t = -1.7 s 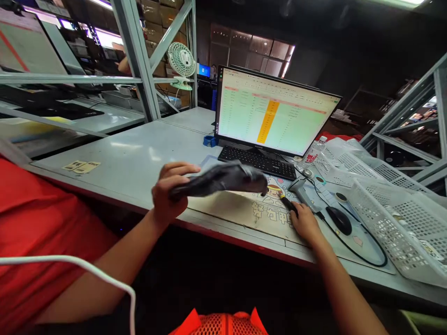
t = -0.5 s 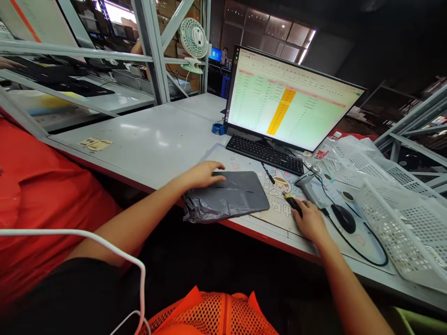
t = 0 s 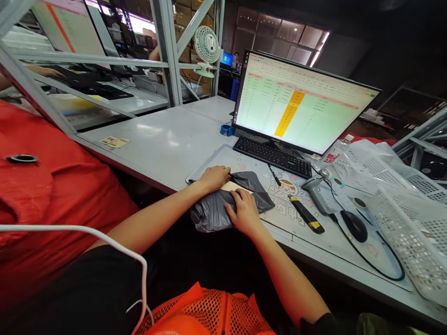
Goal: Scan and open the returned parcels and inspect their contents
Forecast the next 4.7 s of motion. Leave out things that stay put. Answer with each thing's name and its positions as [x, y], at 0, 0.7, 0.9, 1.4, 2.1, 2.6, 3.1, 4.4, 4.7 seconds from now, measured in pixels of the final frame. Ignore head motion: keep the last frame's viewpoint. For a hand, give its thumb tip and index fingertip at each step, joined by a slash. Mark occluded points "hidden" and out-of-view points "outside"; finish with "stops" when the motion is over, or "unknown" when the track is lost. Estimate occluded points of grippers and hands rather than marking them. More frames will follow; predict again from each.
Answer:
grey plastic mailer bag: [227, 203] [226, 201] [227, 207] [228, 209] [228, 239] hidden hidden hidden hidden
flat cream and white beauty packet: [232, 187] [235, 193] [237, 197] [240, 193] [236, 201] [231, 169] [243, 196] [246, 202] [244, 203]
grey handheld barcode scanner: [316, 194] [316, 194] [316, 194] [316, 194] [316, 194] [316, 194] [316, 194] hidden [317, 179]
left hand: [229, 175]/[228, 175] [221, 164]/[218, 164] [221, 167]/[222, 161] [245, 185]/[240, 171] [226, 165]/[222, 160] [197, 150]/[195, 149] [256, 236]/[264, 220] [229, 224]/[237, 192] [225, 224]/[233, 192]
right hand: [225, 203]/[226, 191] [229, 232]/[235, 243] [248, 233]/[246, 236] [262, 200]/[261, 193] [275, 214]/[270, 207] unknown

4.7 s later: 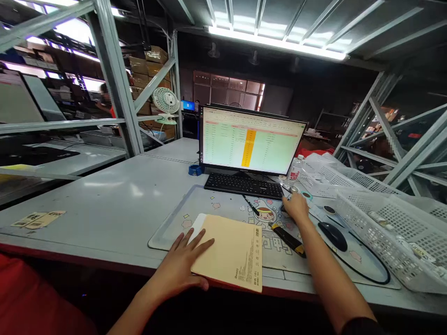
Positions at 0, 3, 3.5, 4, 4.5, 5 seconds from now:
grey handheld barcode scanner: [289, 199] [294, 208] [289, 208] [293, 211] [302, 200] [264, 219]
black plastic mailer bag: hidden hidden hidden [214, 209] [235, 250] [232, 254]
right hand: [280, 191]/[284, 188] [299, 212]/[302, 207] [291, 217]/[297, 210] [292, 221]/[299, 219] [310, 220]/[316, 219] [273, 241]/[278, 232]

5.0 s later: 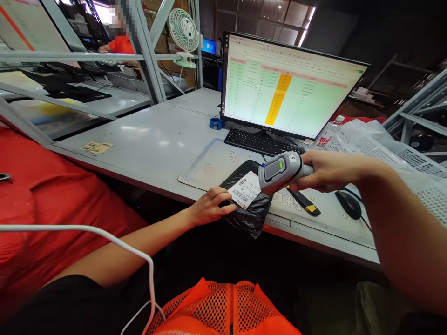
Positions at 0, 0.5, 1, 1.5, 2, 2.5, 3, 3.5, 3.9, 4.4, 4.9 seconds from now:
black and yellow utility knife: [304, 201] [304, 201] [304, 201] [304, 201] [304, 201] [293, 186] [280, 190] [295, 183] [304, 199] stops
grey handheld barcode scanner: [283, 171] [298, 161] [311, 172] [317, 181] stops
black plastic mailer bag: [246, 197] [241, 186] [224, 162] [218, 161] [222, 164] [231, 170] [224, 171] [236, 183] [226, 184] [222, 185] [238, 270]
pale blue beauty box: hidden hidden hidden hidden hidden hidden hidden hidden [231, 181] [226, 214] [213, 286]
left hand: [224, 203]/[237, 207] [214, 195]/[226, 180] [206, 170]/[206, 168] [205, 169]/[203, 175] [202, 166]/[204, 169] [207, 166]/[207, 176] [200, 169]/[200, 179] [240, 177]/[241, 175] [233, 197]/[226, 204] [196, 219]/[208, 207] [220, 301]/[214, 278]
right hand: [289, 190]/[295, 186] [297, 170]/[302, 172] [313, 163]/[319, 164] [286, 161]/[286, 155] [281, 163]/[284, 156] [292, 191]/[286, 181] [282, 192]/[277, 185] [286, 181]/[285, 174] [229, 168]/[233, 160] [236, 186]/[241, 184] [269, 259]/[260, 261]

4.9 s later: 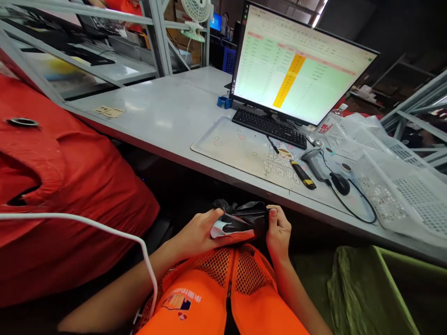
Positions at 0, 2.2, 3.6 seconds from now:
grey handheld barcode scanner: [316, 164] [311, 158] [308, 152]
pale blue beauty box: [225, 228] [267, 182] [238, 131]
left hand: [232, 237]/[225, 224] [255, 196]/[262, 196] [237, 137]/[225, 127]
right hand: [273, 209]/[264, 214] [306, 166]/[316, 160] [304, 147]/[310, 150]

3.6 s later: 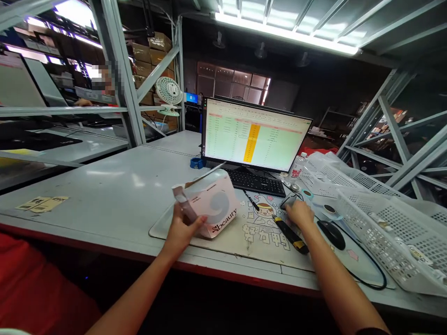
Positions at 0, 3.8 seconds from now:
left hand: [206, 213]/[194, 200] [190, 240]/[196, 239]
right hand: [284, 198]/[290, 199] [293, 217]/[297, 209]

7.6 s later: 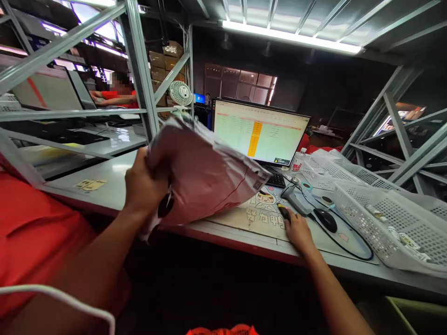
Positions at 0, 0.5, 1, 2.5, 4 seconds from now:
black and yellow utility knife: [284, 213] [239, 198] [285, 217] [274, 213] [274, 213]
large white SF Express mailer: [206, 175] [211, 170] hidden [218, 229] [223, 224]
left hand: [168, 167]/[162, 164] [176, 154]/[176, 150] unknown
right hand: [289, 219]/[289, 209] [248, 206]/[239, 192] [289, 220]/[287, 213] [261, 210]/[259, 203] [225, 221]/[229, 212]

